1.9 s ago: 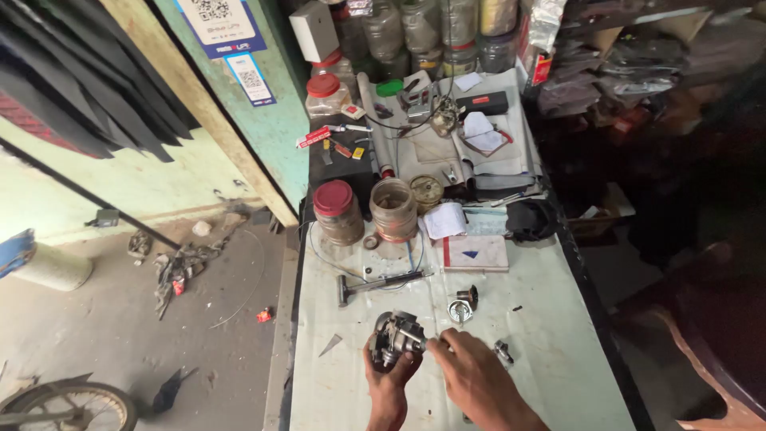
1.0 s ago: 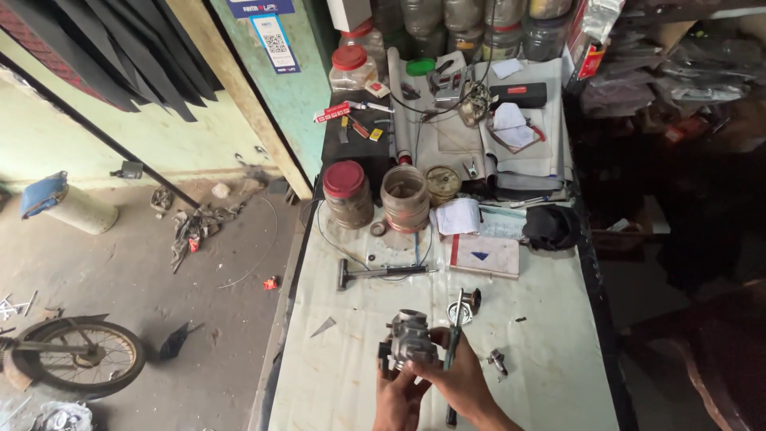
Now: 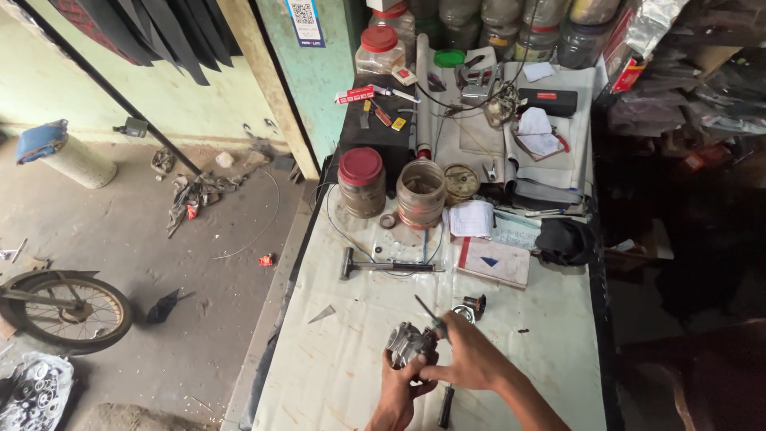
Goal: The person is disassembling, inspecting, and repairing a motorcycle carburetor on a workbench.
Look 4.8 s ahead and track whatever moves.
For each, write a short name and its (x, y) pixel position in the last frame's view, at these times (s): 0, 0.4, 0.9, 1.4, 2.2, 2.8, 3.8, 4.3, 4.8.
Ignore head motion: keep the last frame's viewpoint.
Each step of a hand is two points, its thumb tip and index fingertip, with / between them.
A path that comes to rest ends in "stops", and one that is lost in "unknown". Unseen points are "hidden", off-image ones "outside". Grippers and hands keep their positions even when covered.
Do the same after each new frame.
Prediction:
metal carburetor body: (410, 346) (397, 333) (396, 335) (399, 334) (390, 332) (391, 328) (393, 329) stops
grey metal float bowl cover: (415, 347) (404, 338) (406, 341) (411, 340) (404, 338) (404, 335) (405, 337) stops
green-handled screwdriver: (436, 321) (430, 349) (424, 349) (435, 354) (417, 342) (413, 341) (420, 341) stops
left hand: (423, 358)/(405, 343) (408, 346)/(395, 335) (416, 350)/(381, 330) (420, 352)/(378, 329) (415, 349)/(368, 327) (415, 346)/(371, 321) (414, 345)/(376, 324) stops
right hand: (424, 372)/(439, 333) (436, 365)/(439, 339) (426, 359)/(436, 358) (437, 344)/(428, 363) (421, 343)/(424, 334) (422, 353)/(415, 336) (432, 354)/(436, 340) (432, 363)/(424, 332) (423, 358)/(429, 329)

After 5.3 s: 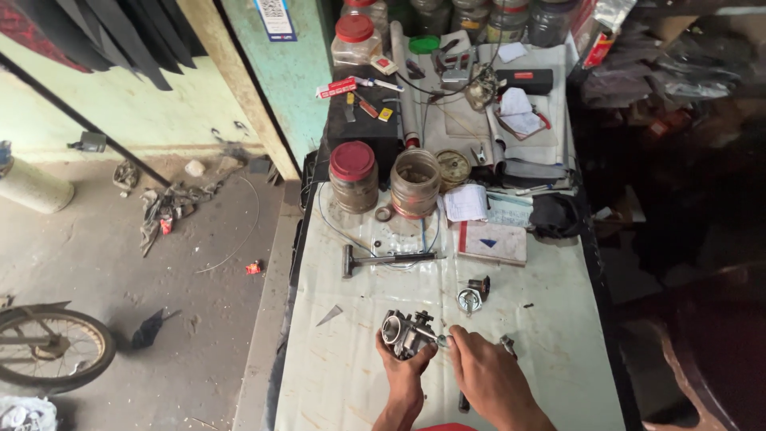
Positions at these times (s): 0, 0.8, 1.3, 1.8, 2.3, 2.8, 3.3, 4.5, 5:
metal carburetor body: (407, 333) (399, 327) (408, 322) (400, 326) (394, 328) (384, 333) (395, 338) (437, 368) (435, 352)
grey metal float bowl cover: (418, 340) (411, 335) (413, 324) (410, 313) (469, 331) (454, 351) (456, 341) stops
green-handled screwdriver: (442, 340) (444, 340) (400, 353) (399, 345) (461, 348) (446, 363) (497, 385) hidden (498, 369)
left hand: (431, 347)/(383, 329) (415, 342)/(390, 318) (399, 330)/(412, 328) (380, 320)/(405, 321) (370, 318)/(397, 321) (360, 323)/(389, 329) (371, 327)/(398, 333) (398, 363)/(426, 355) (393, 356)/(430, 339)
right hand: (452, 348)/(455, 332) (452, 352)/(461, 354) (405, 349)/(422, 345) (407, 339)/(427, 342) (462, 349)/(481, 352) (448, 367)/(461, 365) (484, 381)/(480, 406) (462, 387)/(465, 379) (489, 371)/(498, 373)

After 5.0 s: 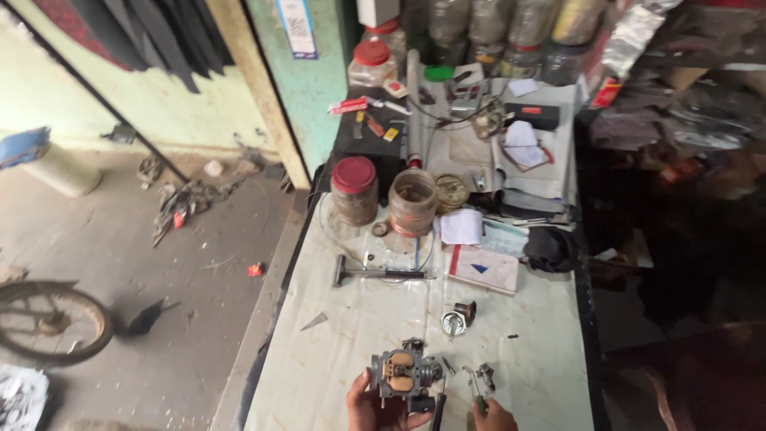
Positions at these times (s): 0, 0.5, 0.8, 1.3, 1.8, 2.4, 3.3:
metal carburetor body: (407, 372) (408, 362) (403, 355) (413, 359) (403, 358) (392, 361) (370, 373)
green-handled screwdriver: (480, 400) (477, 403) (475, 405) (469, 407) stops
black-handled screwdriver: (438, 409) (438, 409) (438, 409) (454, 382) (485, 344) (397, 395) (269, 430)
left hand: (364, 371)/(404, 358) (369, 348)/(417, 345) (364, 344)/(410, 344) (373, 352)/(417, 347) (364, 353)/(414, 346) (375, 384)/(402, 342) (369, 417)/(372, 340)

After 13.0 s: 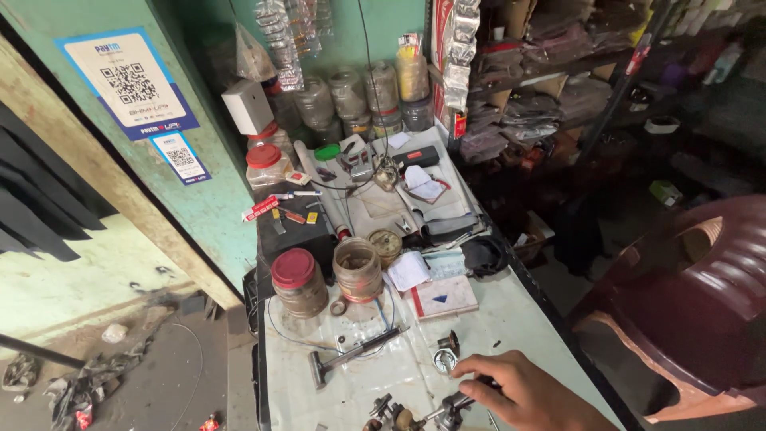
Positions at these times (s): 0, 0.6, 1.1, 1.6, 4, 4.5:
black-handled screwdriver: (464, 397) (516, 377) (452, 408) (488, 376) (494, 402) (496, 400)
right hand: (466, 392)/(454, 372) (522, 373)/(504, 333) (430, 414)/(426, 401) (472, 380)/(469, 375) (498, 407)/(483, 404) (501, 406)/(483, 399)

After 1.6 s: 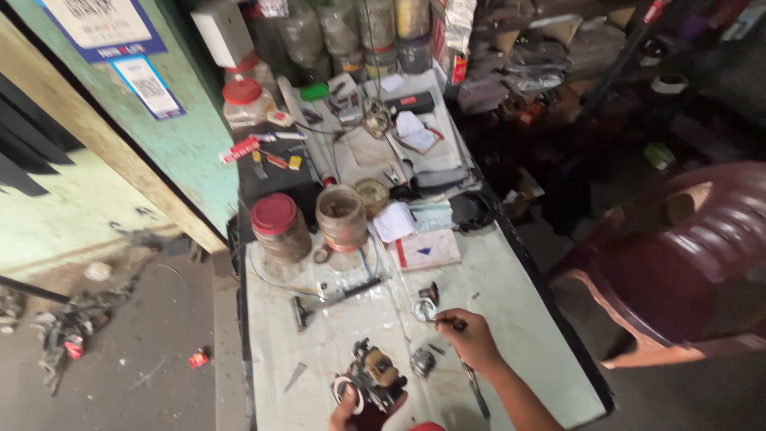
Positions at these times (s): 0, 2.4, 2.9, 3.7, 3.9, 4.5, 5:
metal carburetor body: (370, 377) hidden hidden (377, 384) (378, 384) (390, 372) (382, 371)
black-handled screwdriver: (454, 323) (453, 350) (455, 349) (448, 348) (443, 349) (396, 332) (400, 337)
right hand: (438, 327)/(435, 322) (456, 355)/(443, 351) (459, 355)/(444, 347) (450, 368)/(432, 343) (447, 362)/(426, 343) (391, 340)/(399, 329) (393, 350)/(402, 336)

